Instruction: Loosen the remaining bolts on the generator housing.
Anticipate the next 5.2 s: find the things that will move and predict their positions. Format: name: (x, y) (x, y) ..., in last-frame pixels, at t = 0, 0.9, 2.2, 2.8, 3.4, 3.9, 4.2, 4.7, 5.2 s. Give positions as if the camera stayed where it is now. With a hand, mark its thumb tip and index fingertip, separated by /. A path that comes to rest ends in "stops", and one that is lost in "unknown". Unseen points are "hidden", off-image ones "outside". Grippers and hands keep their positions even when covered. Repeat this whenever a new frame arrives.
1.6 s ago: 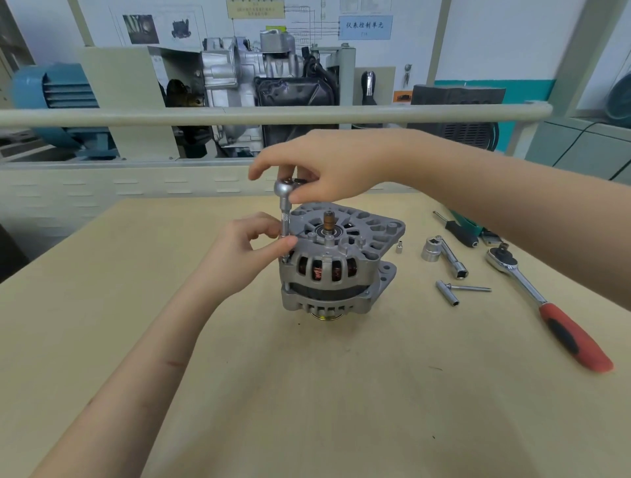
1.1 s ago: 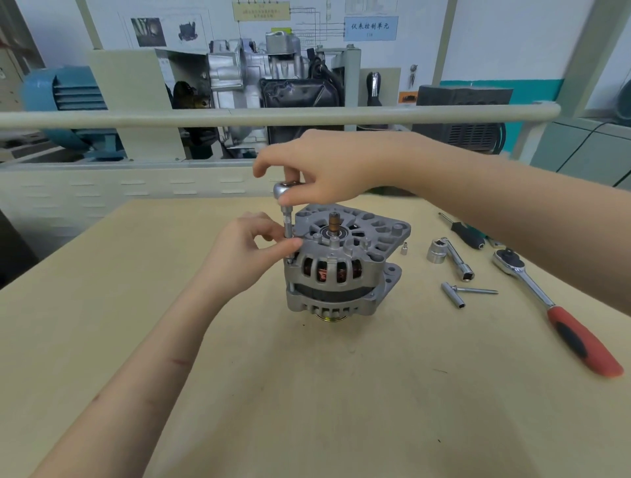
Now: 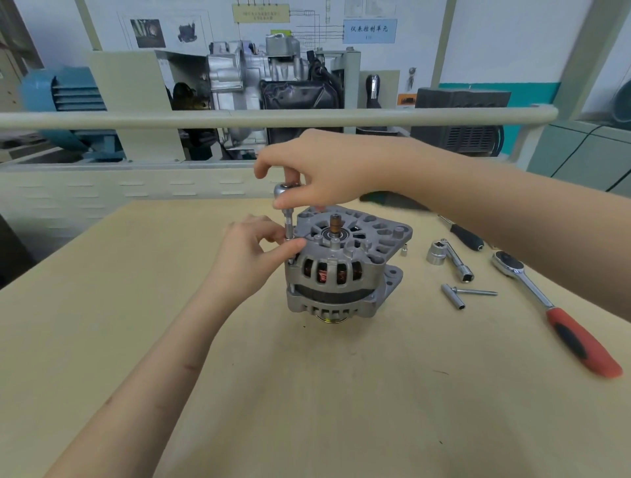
green-handled ratchet wrench with socket: (286, 192) (288, 182) (299, 185) (294, 188) (292, 190) (288, 191) (345, 204) (284, 192) (287, 193)
left hand: (301, 239)/(288, 251) (302, 231)/(290, 235) (292, 253)/(289, 252) (295, 258)/(288, 257) (295, 258)/(290, 256) (297, 251)/(300, 241) (297, 243)/(294, 248) (299, 238)/(298, 244) (304, 239)/(296, 245)
right hand: (267, 197)/(251, 173) (273, 186)/(246, 160) (287, 192)/(269, 175) (283, 195)/(268, 189) (284, 197)/(264, 193) (281, 197)/(262, 184) (263, 199)/(267, 183) (273, 203)/(231, 172) (276, 202)/(242, 171)

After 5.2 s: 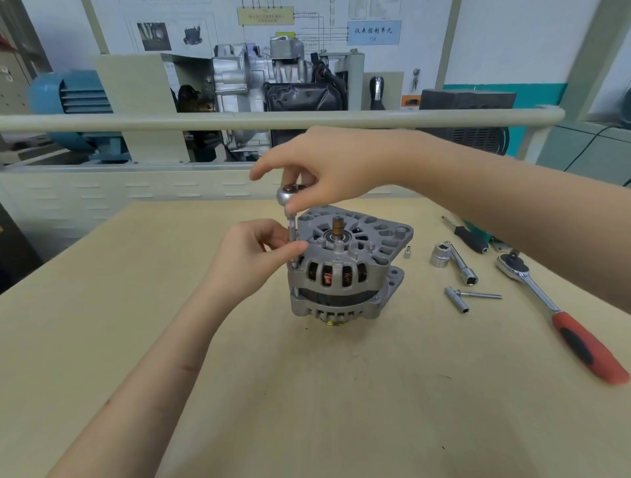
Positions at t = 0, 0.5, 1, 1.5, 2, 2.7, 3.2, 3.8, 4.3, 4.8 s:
green-handled ratchet wrench with socket: (289, 195) (287, 196) (285, 194) (292, 195) (294, 194) (292, 194) (294, 195) (361, 207) (297, 194) (297, 189)
right hand: (278, 204)/(244, 174) (271, 200)/(244, 174) (270, 200)/(243, 175) (289, 202)/(283, 194) (278, 204)/(313, 192) (279, 201)/(303, 199) (283, 202)/(307, 197) (278, 203)/(315, 192) (288, 198)/(295, 195) (281, 200)/(311, 194)

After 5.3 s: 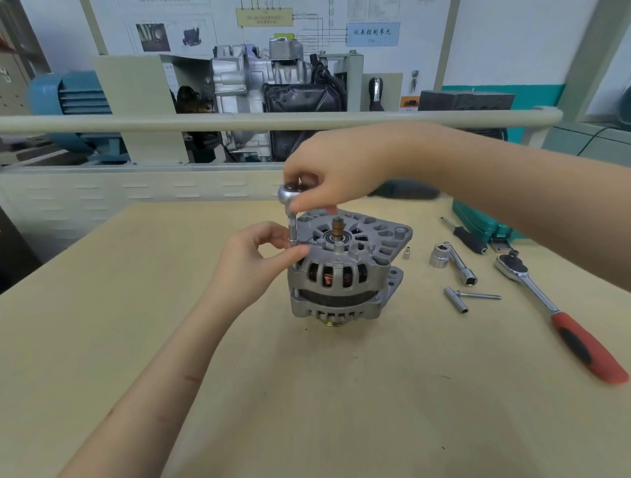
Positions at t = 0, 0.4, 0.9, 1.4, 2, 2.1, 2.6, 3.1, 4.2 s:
green-handled ratchet wrench with socket: (290, 193) (288, 192) (293, 190) (287, 193) (292, 189) (291, 191) (294, 191) (287, 164) (411, 305)
long steel bolt: (295, 276) (295, 275) (296, 274) (295, 274) (296, 275) (295, 275) (296, 276) (290, 251) (319, 265)
left hand: (309, 246)/(299, 246) (307, 242)/(310, 240) (310, 242)/(303, 246) (309, 240)/(298, 245) (310, 242)/(301, 246) (311, 242)/(294, 248) (308, 254)/(299, 249) (299, 234)/(294, 229) (326, 266)/(326, 268)
right hand: (280, 200)/(297, 195) (279, 198)/(296, 197) (278, 193)/(297, 194) (273, 196)/(294, 192) (277, 197)/(287, 193) (273, 201)/(298, 195) (277, 198)/(291, 190) (270, 166)/(275, 161) (322, 262)/(336, 276)

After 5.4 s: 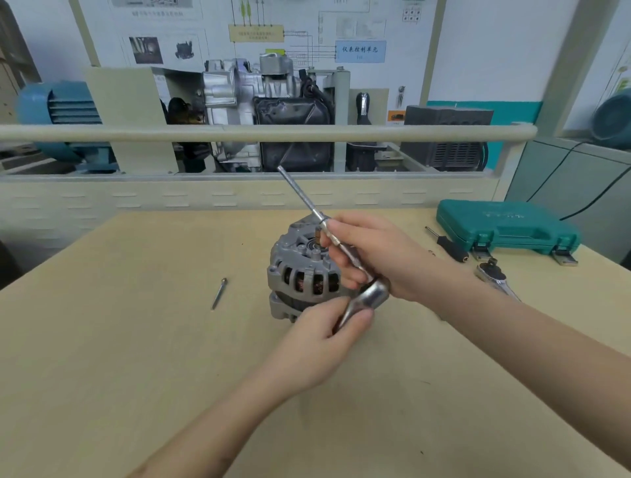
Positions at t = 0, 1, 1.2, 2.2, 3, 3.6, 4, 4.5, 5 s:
green-handled ratchet wrench with socket: (367, 298) (357, 355) (357, 354) (366, 289) (370, 283) (362, 265) (364, 296) (362, 305) (354, 304)
long steel bolt: (299, 191) (367, 243) (364, 262) (371, 277) (375, 275) (384, 249) (373, 291) (372, 298) (364, 299)
left hand: (374, 313)/(356, 331) (367, 364)/(318, 359) (374, 339)/(346, 352) (367, 292)/(371, 325) (373, 279)/(358, 317) (362, 267)/(342, 304) (371, 289)/(341, 329) (367, 310)/(326, 334) (356, 305)/(326, 328)
right hand: (323, 222)/(324, 245) (361, 199)/(340, 197) (361, 202)/(358, 218) (382, 204)/(382, 229) (395, 191)/(413, 232) (361, 216)/(348, 203) (370, 289)/(400, 284) (368, 299)/(395, 294) (358, 297)/(376, 305)

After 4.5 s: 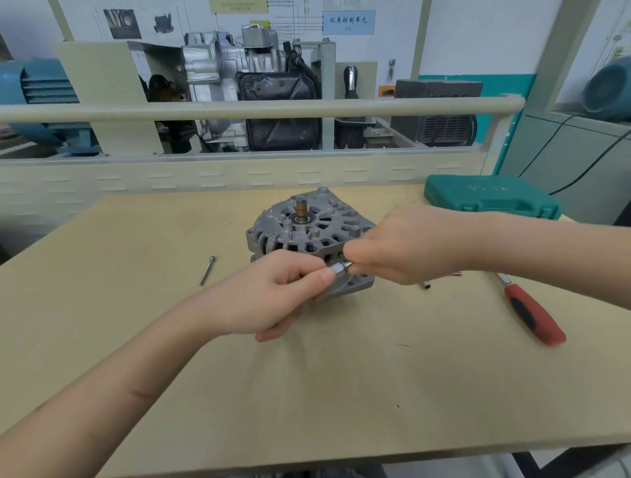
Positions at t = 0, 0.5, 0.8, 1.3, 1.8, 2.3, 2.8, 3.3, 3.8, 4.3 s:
green-handled ratchet wrench with socket: (335, 269) (329, 269) (313, 288) (314, 281) (320, 279) (313, 283) (322, 285) (326, 281) (325, 282) (314, 283)
long steel bolt: (348, 264) (341, 265) (342, 280) (339, 270) (344, 270) (345, 268) (336, 282) (341, 277) (339, 279) (334, 273)
left hand: (339, 272)/(303, 298) (332, 270)/(303, 292) (341, 286)/(326, 306) (332, 274)/(317, 295) (335, 277)/(313, 300) (331, 275)/(315, 290) (330, 284)/(303, 304) (333, 283)/(304, 302) (328, 284)/(295, 301) (335, 287)/(315, 296)
right hand: (344, 265)/(370, 260) (335, 263)/(352, 271) (337, 275)/(355, 293) (327, 275)/(345, 280) (336, 277)/(356, 277) (333, 274)/(355, 276) (334, 284)/(350, 289) (340, 279)/(357, 281) (336, 280)/(356, 285) (332, 272)/(348, 276)

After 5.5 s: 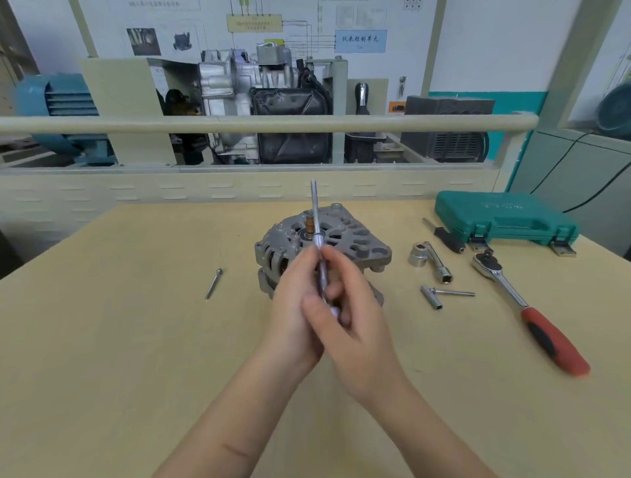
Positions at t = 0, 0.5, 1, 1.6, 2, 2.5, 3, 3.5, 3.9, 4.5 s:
green-handled ratchet wrench with socket: (328, 296) (370, 305) (396, 307) (410, 306) (401, 311) (398, 314) (392, 309) (395, 311) (369, 248) (274, 299)
long steel bolt: (315, 207) (308, 187) (327, 250) (323, 265) (324, 267) (322, 268) (315, 262) (323, 267) (362, 151) (339, 216)
left hand: (320, 241)/(335, 265) (334, 234)/(342, 238) (317, 251)/(315, 245) (321, 267)/(307, 272) (317, 273)/(296, 286) (321, 269)/(300, 278) (313, 265)/(301, 265) (333, 267)/(322, 269) (419, 280)/(367, 199) (271, 237)/(307, 228)
right hand: (305, 299)/(312, 250) (349, 259)/(328, 237) (336, 252)/(332, 267) (325, 263)/(328, 281) (327, 266)/(350, 284) (325, 268)/(345, 282) (323, 265)/(342, 277) (322, 266)/(326, 279) (355, 177)/(354, 187) (334, 225)/(323, 202)

